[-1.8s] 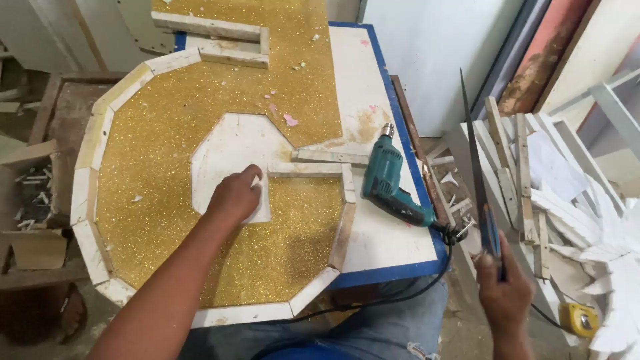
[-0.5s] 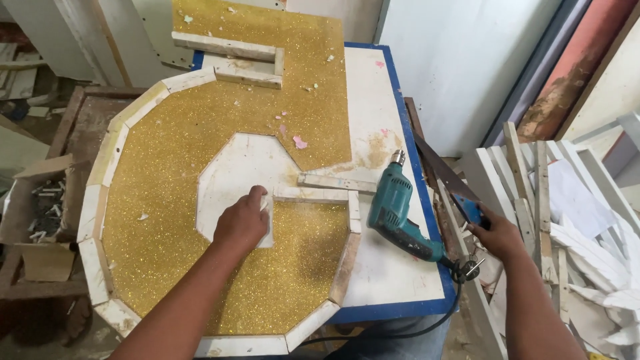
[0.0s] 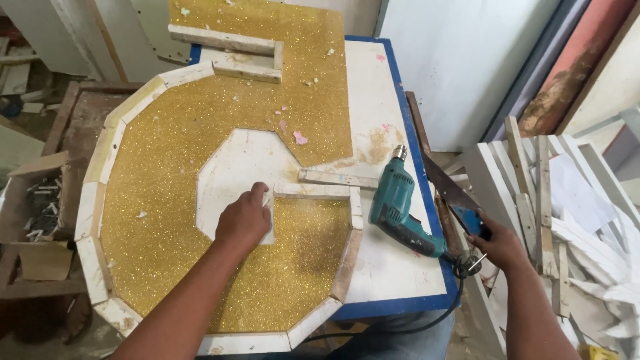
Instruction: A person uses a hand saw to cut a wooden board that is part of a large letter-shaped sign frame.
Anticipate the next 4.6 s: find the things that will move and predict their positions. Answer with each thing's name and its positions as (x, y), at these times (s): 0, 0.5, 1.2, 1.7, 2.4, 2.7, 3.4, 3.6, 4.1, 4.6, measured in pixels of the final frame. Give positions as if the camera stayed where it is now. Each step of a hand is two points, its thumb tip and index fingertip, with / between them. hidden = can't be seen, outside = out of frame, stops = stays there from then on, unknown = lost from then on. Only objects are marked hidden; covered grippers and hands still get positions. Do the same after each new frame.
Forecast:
hand saw with blue handle: (453, 195) (445, 185) (442, 184) (445, 190) stops
short white wooden block: (267, 200) (266, 199) (257, 194) (274, 215) (281, 222) (283, 220) (285, 220) (281, 218) (281, 218) (266, 226)
left hand: (265, 209)/(264, 192) (265, 209)/(263, 192) (261, 194)/(263, 185) (276, 200)/(277, 190) (286, 208)/(275, 198) (287, 205)/(277, 196) (283, 202)/(278, 193) (282, 204)/(276, 194) (280, 226)/(281, 201) (252, 225)/(248, 195)
right hand: (468, 238)/(478, 209) (464, 215)/(468, 181) (442, 215)/(456, 196) (486, 269)/(491, 248) (280, 250)/(290, 215) (279, 244)/(289, 213) (286, 244)/(291, 213) (285, 245)/(286, 218) (283, 242)/(288, 216) (270, 253)/(278, 226)

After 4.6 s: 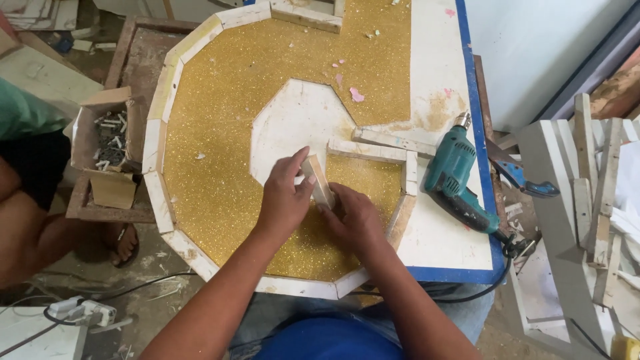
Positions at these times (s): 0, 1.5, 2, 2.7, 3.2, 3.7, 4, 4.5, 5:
short white wooden block: (318, 182) (334, 176) stops
left hand: (307, 178)/(304, 148) (323, 161)/(324, 150) (328, 166)/(326, 153) (320, 169)/(322, 145) (322, 169)/(325, 145) (313, 170)/(316, 137) (313, 166)/(325, 144) (318, 165)/(329, 147) (327, 183)/(329, 146)
right hand: (318, 210)/(328, 184) (335, 203)/(342, 168) (338, 204)/(344, 170) stops

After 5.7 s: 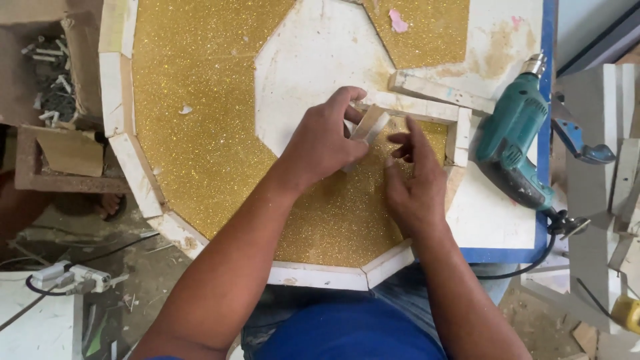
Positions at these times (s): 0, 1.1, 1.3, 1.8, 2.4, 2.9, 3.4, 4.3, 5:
left hand: (367, 146)/(365, 97) (352, 129)/(359, 98) (352, 129)/(359, 95) (354, 134)/(358, 92) (352, 135)/(354, 89) (364, 135)/(355, 91) (356, 131)/(354, 109) (358, 127)/(352, 98) (359, 125)/(354, 103)
right hand: (393, 163)/(412, 114) (358, 174)/(378, 138) (362, 176)/(376, 140) (363, 173)/(370, 143) (360, 171)/(373, 138) (358, 173)/(373, 144) (364, 170)/(366, 144) (360, 175)/(374, 138) (359, 172)/(372, 139)

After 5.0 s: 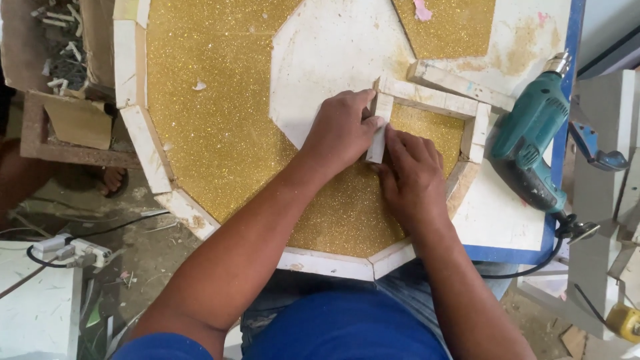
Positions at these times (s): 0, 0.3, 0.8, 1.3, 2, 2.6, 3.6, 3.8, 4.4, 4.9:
left hand: (375, 115)/(372, 92) (374, 116)/(369, 92) (361, 103)/(370, 83) (361, 121)/(374, 82) (376, 143)/(385, 90) (378, 145)/(378, 88) (370, 115)/(368, 76) (372, 126)/(374, 82) (375, 136)/(376, 83) (374, 135)/(376, 83)
right hand: (372, 163)/(388, 130) (373, 164)/(386, 130) (376, 163)/(391, 127) (376, 165)/(391, 128) (379, 171)/(391, 126) (384, 166)/(391, 129) (388, 170)/(401, 125) stops

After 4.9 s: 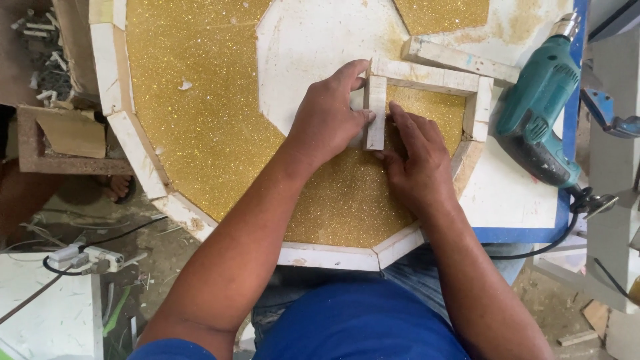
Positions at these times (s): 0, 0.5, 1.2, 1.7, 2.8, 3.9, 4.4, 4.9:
left hand: (369, 117)/(367, 61) (371, 116)/(368, 61) (370, 117)/(368, 61) (370, 118)/(368, 60) (370, 118)/(366, 59) (380, 122)/(369, 65) stops

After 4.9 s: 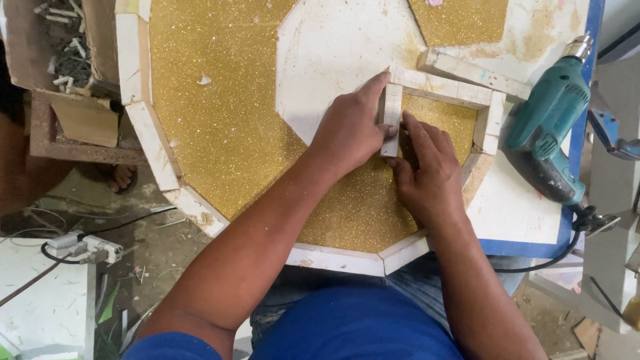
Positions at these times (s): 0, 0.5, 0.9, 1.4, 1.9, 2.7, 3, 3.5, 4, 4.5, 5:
short white wooden block: (391, 120) (389, 120) (390, 119) (390, 131) (388, 139) (380, 150) (387, 152) (382, 158) (387, 140) (384, 152) (388, 131)
left hand: (394, 132)/(387, 76) (389, 129)/(385, 75) (387, 130)/(381, 66) (390, 125)/(380, 100) (389, 130)/(378, 118) (396, 132)/(377, 114) (389, 118)/(385, 99) (389, 105)/(380, 89) (384, 119)/(380, 100) (381, 122)/(383, 92) (385, 122)/(378, 92)
right hand: (386, 157)/(409, 113) (386, 155)/(396, 122) (387, 158)/(397, 123) (398, 165)/(398, 139) (385, 173)/(387, 152) (389, 185)/(394, 175) (390, 193)/(393, 181) (376, 201)/(375, 196) (384, 173)/(399, 152) (377, 211)/(385, 192) (388, 164)/(383, 143)

